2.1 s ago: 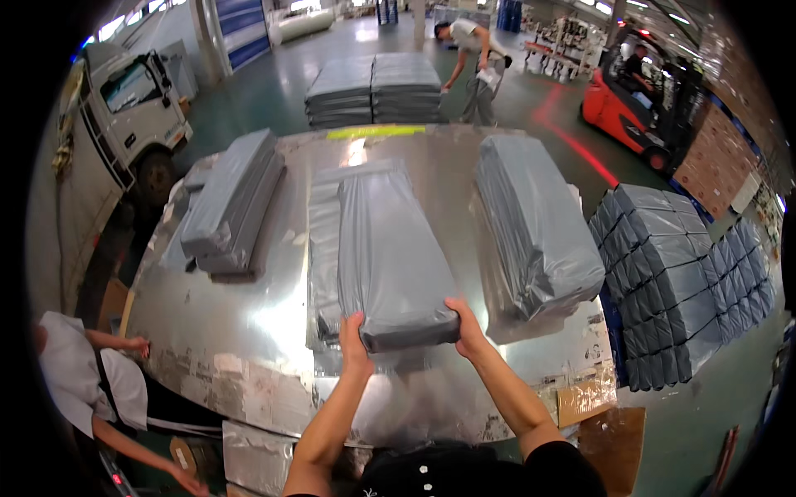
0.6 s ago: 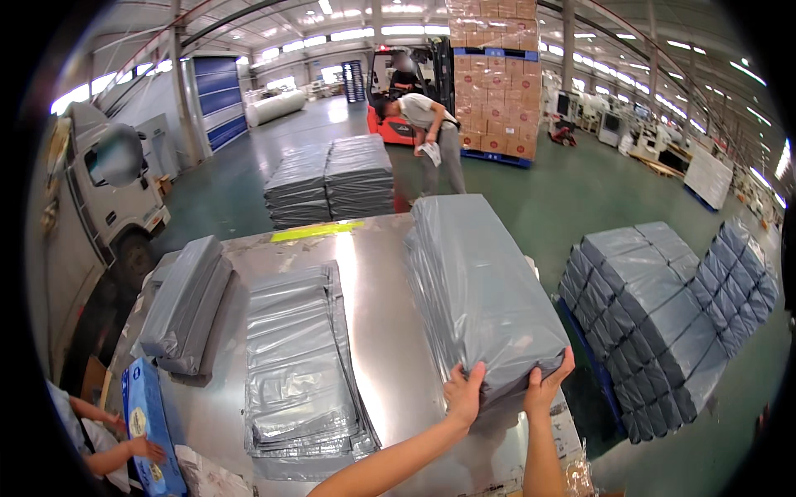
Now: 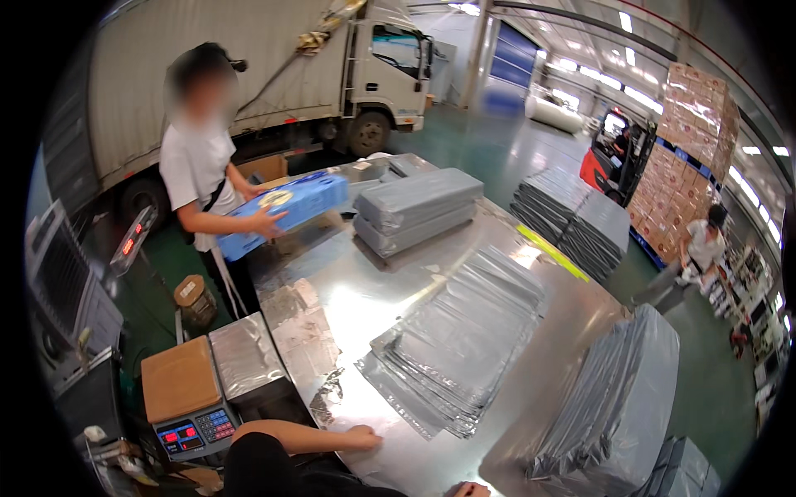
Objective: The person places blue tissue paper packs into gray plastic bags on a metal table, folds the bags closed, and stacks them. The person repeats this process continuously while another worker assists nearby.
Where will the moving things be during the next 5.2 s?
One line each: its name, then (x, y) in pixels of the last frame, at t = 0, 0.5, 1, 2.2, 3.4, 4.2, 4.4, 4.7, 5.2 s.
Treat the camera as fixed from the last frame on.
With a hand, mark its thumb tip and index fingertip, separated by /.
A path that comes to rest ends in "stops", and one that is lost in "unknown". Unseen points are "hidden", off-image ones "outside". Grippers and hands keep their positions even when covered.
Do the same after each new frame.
left hand: (381, 441)/(370, 446) (356, 445)/(354, 449) (305, 446)/(305, 455) stops
right hand: (468, 485)/(469, 488) (411, 455)/(418, 456) (395, 456)/(406, 458) (405, 450)/(414, 455) (398, 447)/(408, 451) (400, 455)/(410, 458) (398, 457)/(407, 461) stops

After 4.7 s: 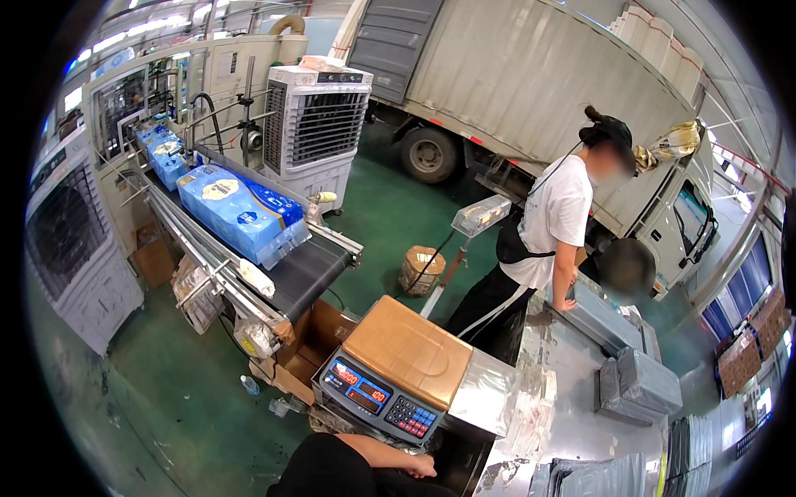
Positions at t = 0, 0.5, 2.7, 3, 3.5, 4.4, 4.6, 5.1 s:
blue tissue paper pack: (240, 214) (240, 214) (648, 442) (584, 494) outside outside outside outside
gray plastic bag: (595, 478) (595, 478) (595, 478) (595, 478) (595, 478) (609, 495) (617, 490) (617, 495)
left hand: (437, 475)/(424, 476) (436, 477)/(424, 477) (535, 477)/(525, 463) (539, 465)/(530, 457) outside (594, 485)/(599, 480) (594, 478)/(598, 477) (600, 479)/(599, 477)

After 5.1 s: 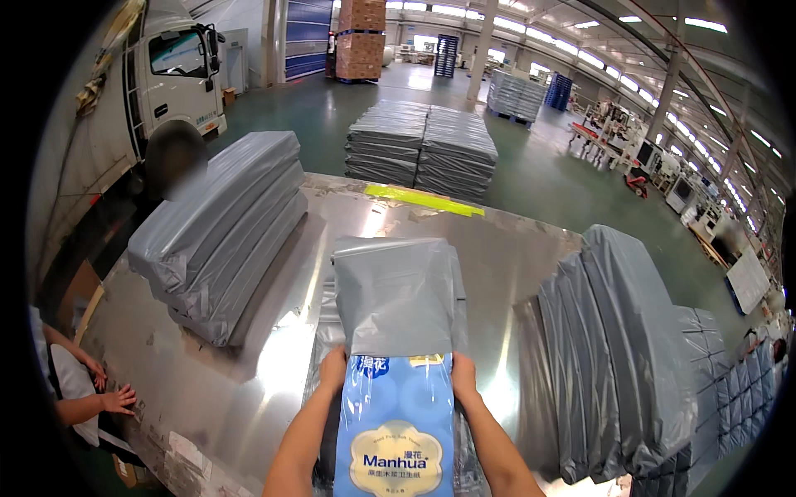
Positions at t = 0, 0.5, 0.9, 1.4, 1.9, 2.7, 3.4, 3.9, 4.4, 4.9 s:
gray plastic bag: (396, 301) (399, 393) (413, 453) (432, 472) (417, 455) (390, 464) (414, 458) (408, 443) (392, 403) (429, 414)
left hand: (349, 355)/(345, 353) outside outside outside outside outside outside outside (329, 494)/(337, 492) outside
right hand: (444, 362)/(447, 357) outside outside outside outside outside outside outside outside/(450, 496) outside/(519, 491)

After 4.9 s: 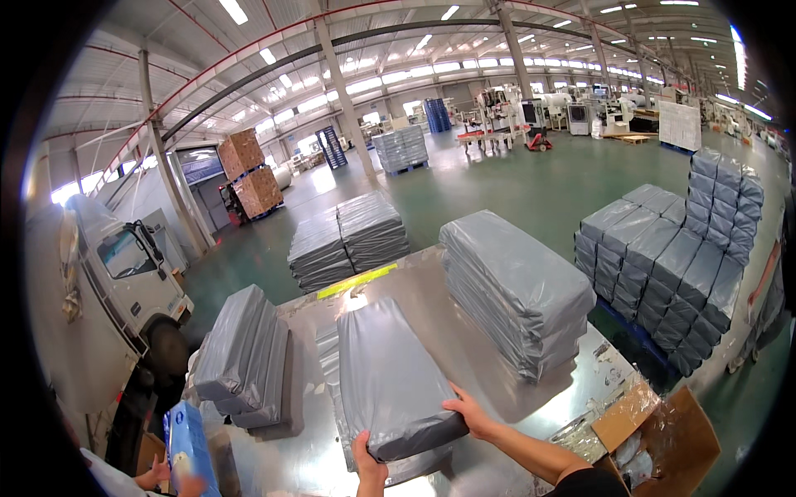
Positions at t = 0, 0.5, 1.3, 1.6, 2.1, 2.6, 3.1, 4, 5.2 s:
gray plastic bag: (392, 379) (503, 233) (509, 241) stops
left hand: (363, 435)/(368, 429) (493, 306)/(479, 303) (496, 362)/(498, 366) (430, 482)/(435, 485) outside outside outside unknown
right hand: (445, 402)/(446, 384) (582, 268)/(568, 250) (571, 334)/(581, 325) (465, 471)/(470, 467) (440, 489)/(446, 481) (439, 481)/(448, 474) (438, 480)/(446, 473) (429, 493)/(440, 484) (449, 482)/(452, 478)

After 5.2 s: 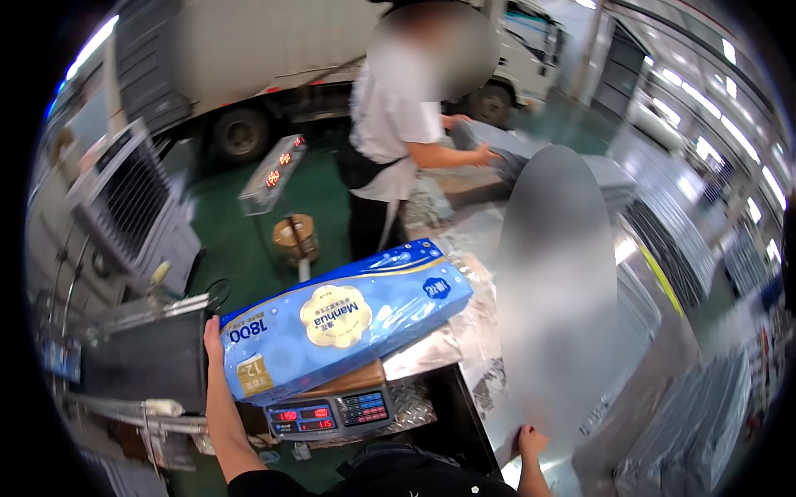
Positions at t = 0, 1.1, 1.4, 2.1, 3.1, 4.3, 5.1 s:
blue tissue paper pack: (342, 321) (628, 389) (611, 430) (593, 411) (622, 362) (610, 399) hidden
gray plastic bag: (639, 332) (639, 332) (634, 325) (633, 323) (630, 305) (626, 330) (589, 391)
left hand: (214, 316)/(220, 316) (557, 440)/(540, 442) (596, 344)/(595, 343) (603, 331)/(600, 327) (601, 298)/(590, 294) (581, 347)/(577, 350) (495, 423)/(493, 412)
right hand: (530, 427)/(532, 428) (628, 434)/(643, 400) (593, 483)/(626, 456) (604, 458)/(587, 451) (650, 346)/(658, 345) (606, 407)/(604, 408) (524, 479)/(522, 482)

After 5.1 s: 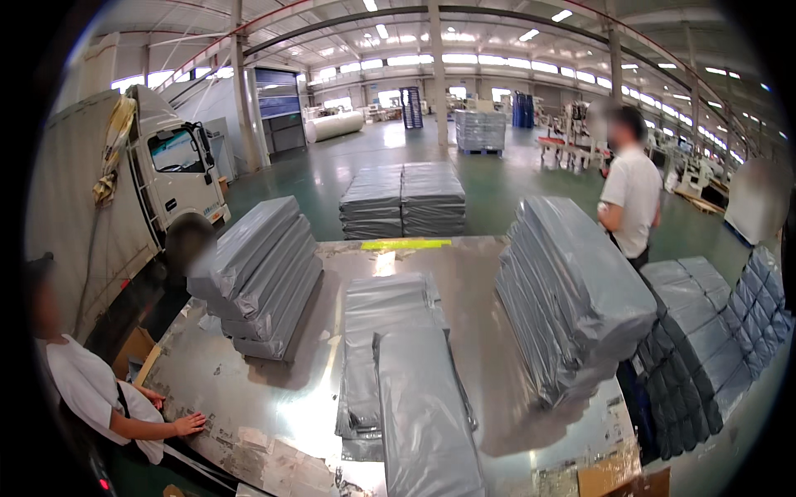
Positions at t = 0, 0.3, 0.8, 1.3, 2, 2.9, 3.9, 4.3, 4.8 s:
gray plastic bag: (423, 410) (429, 381) (430, 399) (428, 400) (427, 407) (421, 392) (408, 369) (441, 348) (614, 227)
left hand: outside (396, 456)/(386, 460) (408, 488)/(405, 490) outside outside (402, 486)/(402, 472) (363, 437)/(368, 434) (400, 396)/(407, 392) (605, 290)/(568, 270)
right hand: (488, 488)/(491, 488) (496, 441)/(496, 448) (443, 479)/(442, 471) (394, 495)/(393, 488) outside (463, 466)/(465, 462) (456, 423)/(458, 414) (485, 375)/(486, 348) (693, 285)/(677, 261)

